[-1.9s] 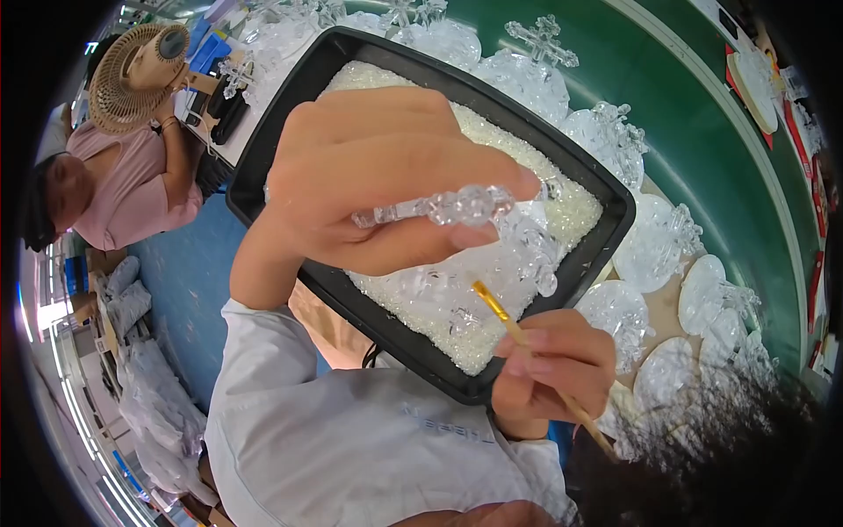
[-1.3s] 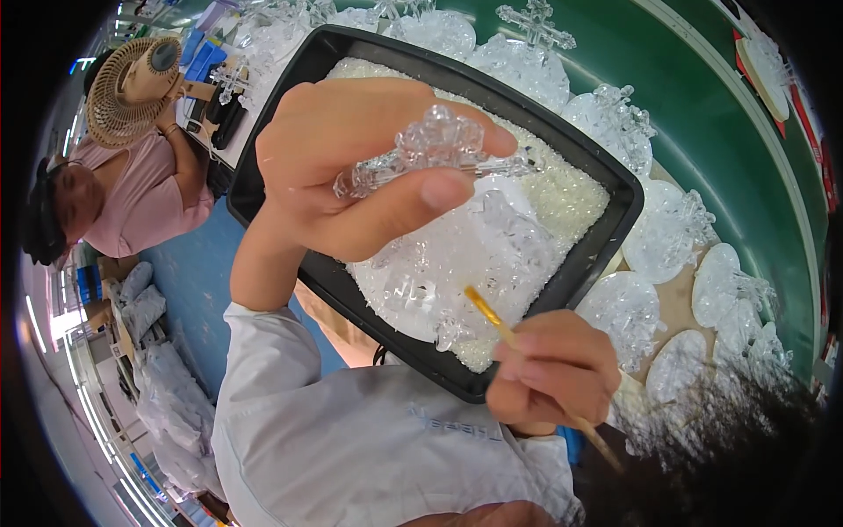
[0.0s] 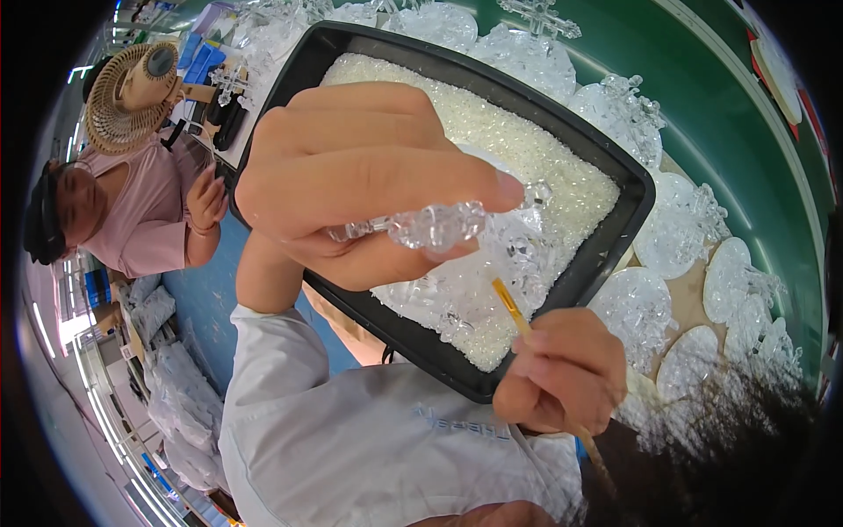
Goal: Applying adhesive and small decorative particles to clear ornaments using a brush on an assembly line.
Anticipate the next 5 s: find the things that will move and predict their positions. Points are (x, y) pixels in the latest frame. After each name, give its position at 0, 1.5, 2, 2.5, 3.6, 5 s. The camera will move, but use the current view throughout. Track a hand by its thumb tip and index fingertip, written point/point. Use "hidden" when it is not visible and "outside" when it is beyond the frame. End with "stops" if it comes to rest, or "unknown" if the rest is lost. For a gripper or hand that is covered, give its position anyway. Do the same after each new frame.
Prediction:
thin wooden brush with gold ferrule: (552, 377) (532, 369) (541, 368) (538, 367) (591, 250) (607, 304)
clear cross ornament on round base: (458, 250) (460, 261) (465, 262) (464, 264) (469, 247) (435, 207)
left hand: (469, 262)/(477, 177) (457, 241)/(500, 192) (461, 240)/(499, 192) (450, 233)/(488, 189) (539, 207)/(530, 177) (449, 129)/(449, 122)
right hand: (498, 371)/(529, 368) (491, 343)/(509, 345) (507, 334)/(515, 343) (486, 328)/(512, 325) (615, 266)/(604, 254) (596, 293)/(612, 294)

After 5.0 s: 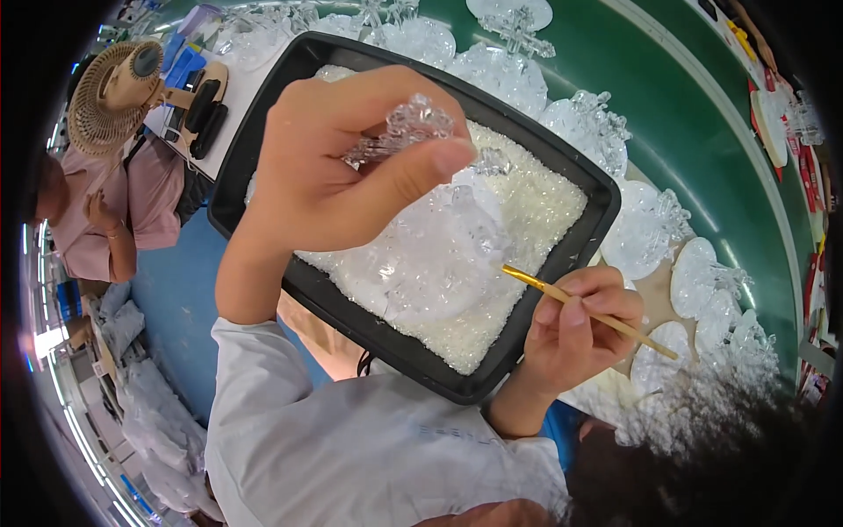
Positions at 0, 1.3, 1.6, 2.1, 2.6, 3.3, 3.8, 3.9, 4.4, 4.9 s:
thin wooden brush with gold ferrule: (587, 310) (562, 316) (563, 320) (571, 328) (561, 326) (558, 323) (564, 325) (555, 331) (554, 334) (550, 346)
clear cross ornament on round base: (428, 224) (424, 224) (429, 230) (430, 233) (428, 233) (427, 229) (429, 234) (427, 241) (432, 240) (433, 246)
left hand: (443, 149)/(442, 142) (426, 133)/(426, 130) (427, 136)/(427, 133) (426, 132)/(426, 127) (427, 135)/(429, 136) (431, 146)/(430, 139) (415, 145)/(416, 139) (404, 154)/(410, 146) (401, 165)/(412, 153) (395, 234)/(391, 201)
right hand: (577, 301)/(592, 301) (521, 307)/(544, 310) (519, 311)/(543, 310) (534, 311)/(552, 314) (518, 316)/(533, 313) (521, 311)/(537, 313) (536, 309)/(553, 312) (519, 311)/(532, 313) (523, 314)/(530, 317) (512, 325)/(523, 331)

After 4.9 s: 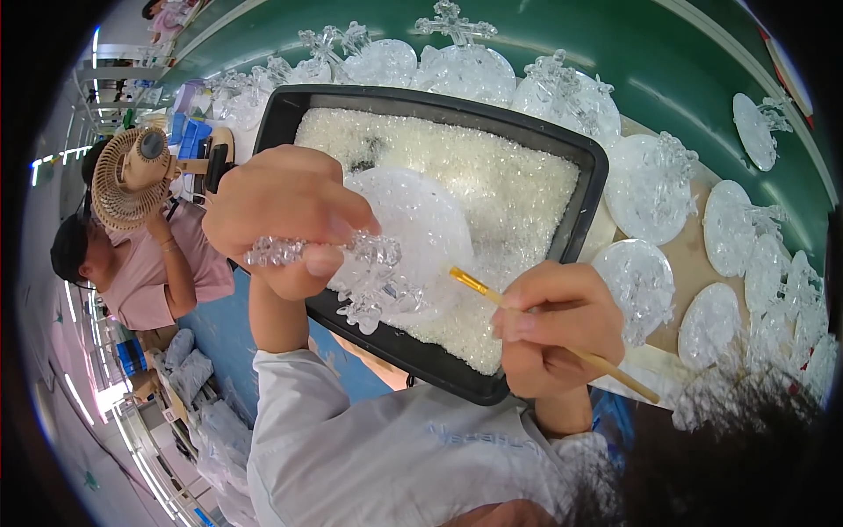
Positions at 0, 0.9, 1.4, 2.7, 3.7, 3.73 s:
thin wooden brush with gold ferrule: (553, 333) (556, 346) (547, 351) (526, 355) (504, 361) (502, 361)
clear cross ornament on round base: (385, 250) (396, 244) (394, 240) (410, 231) (455, 245) (456, 246)
left hand: (339, 247)/(343, 220) (340, 170)/(351, 170) (336, 157)/(345, 154) (369, 154)/(373, 153) (393, 201)/(381, 192) (391, 201)/(380, 190)
right hand: (512, 316)/(516, 321) (519, 339)/(531, 346) (513, 348)/(529, 348) (480, 347)/(505, 341) (465, 366)/(491, 350) (460, 362)/(490, 345)

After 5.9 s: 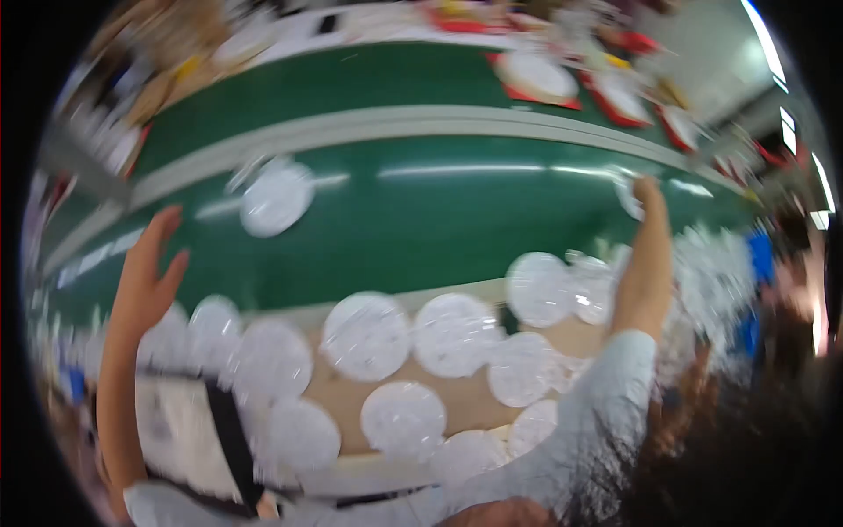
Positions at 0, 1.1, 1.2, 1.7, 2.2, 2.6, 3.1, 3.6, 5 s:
thin wooden brush with gold ferrule: hidden hidden hidden hidden (221, 466) (186, 470) (183, 438) (192, 426) (244, 489)
clear cross ornament on round base: (632, 195) (182, 448) (184, 471) (183, 499) (193, 480) (186, 493) (202, 479) (203, 471) (180, 472)
left hand: (176, 260)/(175, 210) (129, 487)/(116, 478) (143, 487)/(130, 475) (185, 419)/(182, 385) (181, 436)/(187, 412) (201, 482)/(182, 440) (216, 493)/(186, 459) (214, 490)/(188, 459) (121, 459)/(127, 420)
right hand: (635, 198)/(635, 192) (172, 477)/(141, 480) (185, 486)/(160, 487) (222, 494)/(197, 486) (213, 472)/(196, 459) (208, 487)/(171, 481) (191, 455)/(181, 451) (192, 446)/(193, 439) (224, 472)/(202, 460)

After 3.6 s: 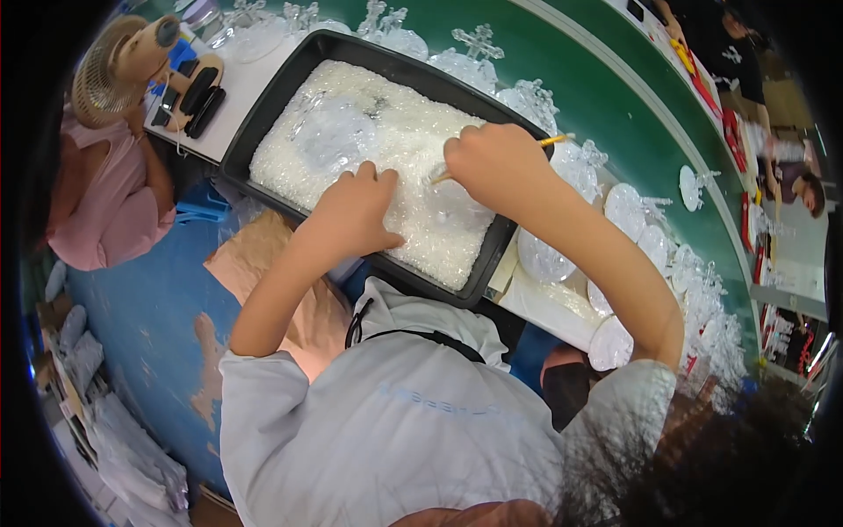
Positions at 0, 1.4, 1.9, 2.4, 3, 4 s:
thin wooden brush with gold ferrule: (503, 157) (492, 248) (494, 250) (503, 249) (503, 258) (536, 120)
clear cross ornament on round base: (454, 200) (451, 176) (451, 170) (436, 162) (439, 167) (479, 168)
left hand: (384, 227)/(386, 176) (375, 98)/(410, 79) (376, 132)/(406, 106) (331, 129)/(397, 82) (369, 172)/(393, 133) (488, 140)/(488, 115)
right hand: (458, 170)/(476, 165) (480, 218)/(489, 191) (481, 213)/(494, 191) (476, 211)/(492, 191) (476, 217)/(490, 198) (519, 131)/(519, 79)

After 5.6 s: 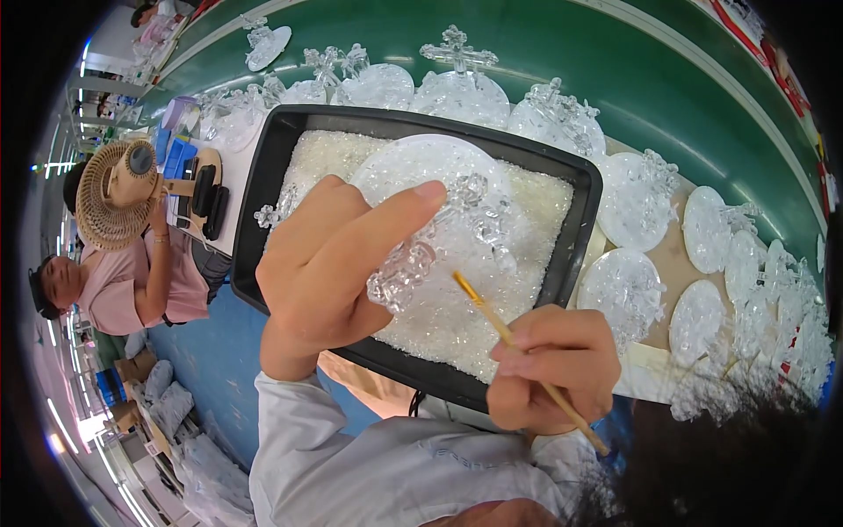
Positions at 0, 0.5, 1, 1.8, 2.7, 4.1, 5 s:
thin wooden brush with gold ferrule: (529, 362) (523, 355) (539, 357) (538, 356) (516, 340) (527, 387) (551, 376)
clear cross ornament on round base: (432, 224) (433, 225) (437, 228) (437, 239) (447, 249) (437, 246) (422, 249)
left hand: (394, 256)/(428, 184) (417, 256)/(427, 192) (420, 250)/(426, 192) (415, 249)/(425, 188) (399, 269)/(443, 201) (405, 247)/(387, 198) (333, 232)/(323, 176)
right hand: (508, 351)/(510, 353) (499, 346)/(506, 344) (515, 331)/(522, 332) (515, 323)/(523, 327) (504, 318)/(504, 325) (497, 379)/(509, 380) (528, 382)/(540, 378)

